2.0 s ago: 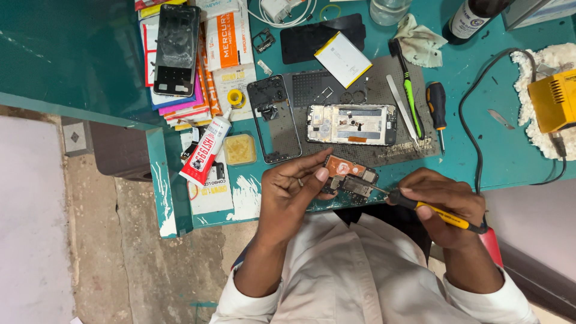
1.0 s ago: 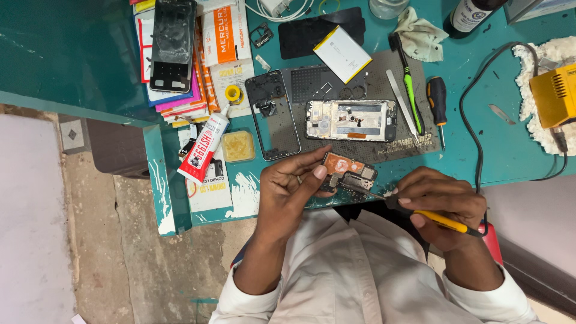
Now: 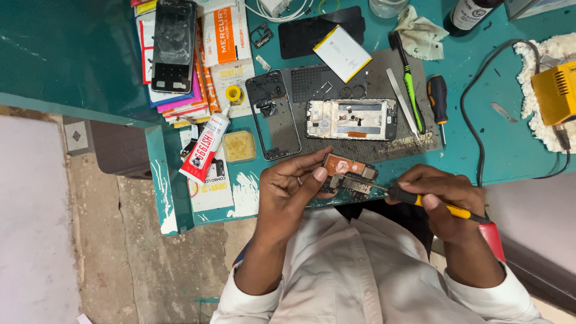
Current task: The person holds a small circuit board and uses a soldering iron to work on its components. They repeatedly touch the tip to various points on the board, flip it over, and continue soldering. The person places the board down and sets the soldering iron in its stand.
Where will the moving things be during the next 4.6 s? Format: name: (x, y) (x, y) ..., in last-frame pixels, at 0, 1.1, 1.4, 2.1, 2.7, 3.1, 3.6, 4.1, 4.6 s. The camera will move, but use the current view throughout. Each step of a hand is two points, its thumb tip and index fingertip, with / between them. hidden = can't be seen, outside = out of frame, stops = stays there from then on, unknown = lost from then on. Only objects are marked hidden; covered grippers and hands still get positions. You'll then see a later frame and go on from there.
right hand: (426, 196)/(406, 185) (410, 203)/(407, 190) (408, 212)/(408, 199) (423, 198)/(412, 188) (425, 197)/(413, 188) (412, 207)/(412, 196) (412, 203)/(409, 193) (424, 195)/(410, 187) (414, 201)/(411, 189)

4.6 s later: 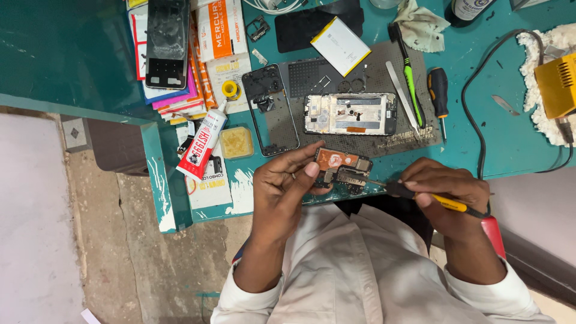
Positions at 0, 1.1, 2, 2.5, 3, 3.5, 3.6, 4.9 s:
small circuit board with copper shield: (343, 170) (344, 171) (333, 162) (357, 178) (357, 177) (353, 167) (353, 166) (337, 162)
yellow-handled soldering iron: (419, 195) (426, 195) (439, 185) (419, 149) (412, 152) (415, 155) (417, 155) (412, 200)
left hand: (314, 166)/(318, 144) (314, 167)/(321, 145) (304, 159)/(308, 138) (333, 179)/(337, 158) (335, 176)/(337, 155) (341, 180)/(331, 147) (339, 177)/(330, 152) (315, 169)/(310, 154)
right hand: (413, 196)/(410, 185) (432, 192)/(420, 182) (460, 203)/(440, 172) (370, 183)/(410, 128) (368, 194)/(403, 135) (378, 181)/(405, 140) (382, 183)/(408, 142) (410, 199)/(402, 178)

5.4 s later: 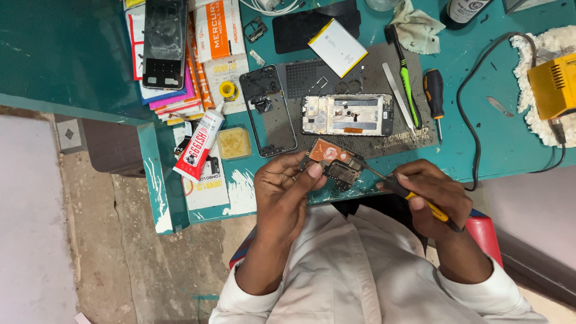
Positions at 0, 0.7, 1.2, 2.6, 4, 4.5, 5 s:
small circuit board with copper shield: (335, 163) (336, 162) (336, 163) (339, 164) (345, 166) (358, 179) (354, 174)
yellow-handled soldering iron: (412, 196) (406, 205) (406, 206) (413, 203) (433, 174) (414, 156) (411, 165)
left hand: (313, 170)/(308, 154) (313, 170)/(310, 153) (313, 171)/(308, 154) (315, 171)/(310, 154) (322, 174)/(317, 156) (340, 185)/(336, 171) (338, 179)/(333, 157)
right hand: (412, 195)/(400, 175) (393, 206)/(400, 192) (391, 205)/(399, 193) (403, 206)/(406, 190) (426, 189)/(429, 156) (381, 184)/(407, 138) (380, 186)/(402, 151)

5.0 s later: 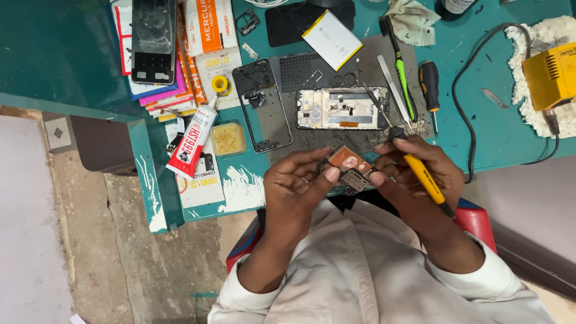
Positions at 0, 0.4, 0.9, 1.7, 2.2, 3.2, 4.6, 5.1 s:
small circuit board with copper shield: (350, 168) (347, 161) (360, 166) (333, 157) stops
yellow-handled soldering iron: (408, 157) (408, 158) (423, 150) (414, 203) (409, 203) (416, 202) (403, 199) (403, 200)
left hand: (334, 174)/(329, 151) (350, 175)/(333, 161) (354, 189)/(337, 150) (320, 171)/(310, 141) (322, 175)/(312, 144) (323, 175)/(315, 147) (322, 176)/(314, 151) (322, 177)/(314, 152)
right hand: (376, 180)/(398, 144) (375, 178)/(400, 143) (384, 170)/(417, 136) (416, 207)/(412, 181) (409, 210)/(407, 182) (415, 205)/(420, 176) (392, 195)/(403, 187) (391, 195)/(403, 187)

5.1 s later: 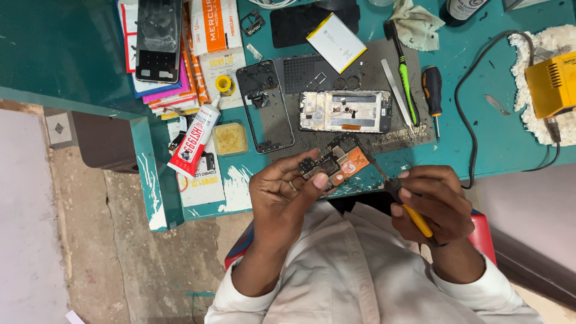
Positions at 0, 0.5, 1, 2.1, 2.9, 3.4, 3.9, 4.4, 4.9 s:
small circuit board with copper shield: (334, 163) (335, 163) (357, 169) (337, 172) (327, 154) (337, 166) (359, 166) (358, 178) (351, 162)
yellow-handled soldering iron: (404, 204) (404, 204) (442, 153) (410, 160) (390, 204) (414, 186) (417, 160) (425, 155) (432, 156)
left hand: (323, 179)/(316, 154) (325, 180)/(317, 155) (341, 183)/(334, 160) (325, 168)/(320, 155) (327, 168)/(312, 133) (338, 171)/(327, 161) (345, 173)/(349, 171) (349, 187)/(345, 167) (332, 176)/(328, 178)
right hand: (392, 199)/(404, 191) (394, 199)/(406, 192) (421, 177)/(432, 147) (391, 187)/(393, 149) (387, 209)/(381, 184) (411, 202)/(409, 168) (381, 183)/(412, 143) (388, 177)/(418, 137) (426, 170)/(431, 135)

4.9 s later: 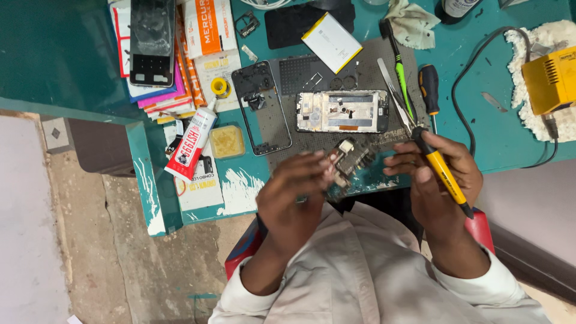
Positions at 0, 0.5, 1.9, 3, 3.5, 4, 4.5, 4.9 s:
small circuit board with copper shield: (348, 164) (358, 176) (339, 158) stops
yellow-handled soldering iron: (429, 156) (422, 156) (385, 208) (387, 207) (386, 206) (387, 204) (385, 206) (396, 193)
left hand: (330, 178)/(326, 181) (330, 189)/(323, 159) (327, 176)/(316, 168) stops
right hand: (424, 169)/(429, 134) (386, 173)/(417, 137) (373, 199)/(379, 197) (375, 200)/(382, 195) (374, 198)/(381, 191) (376, 197)/(384, 191) (374, 200)/(382, 192) (389, 189)/(396, 180)

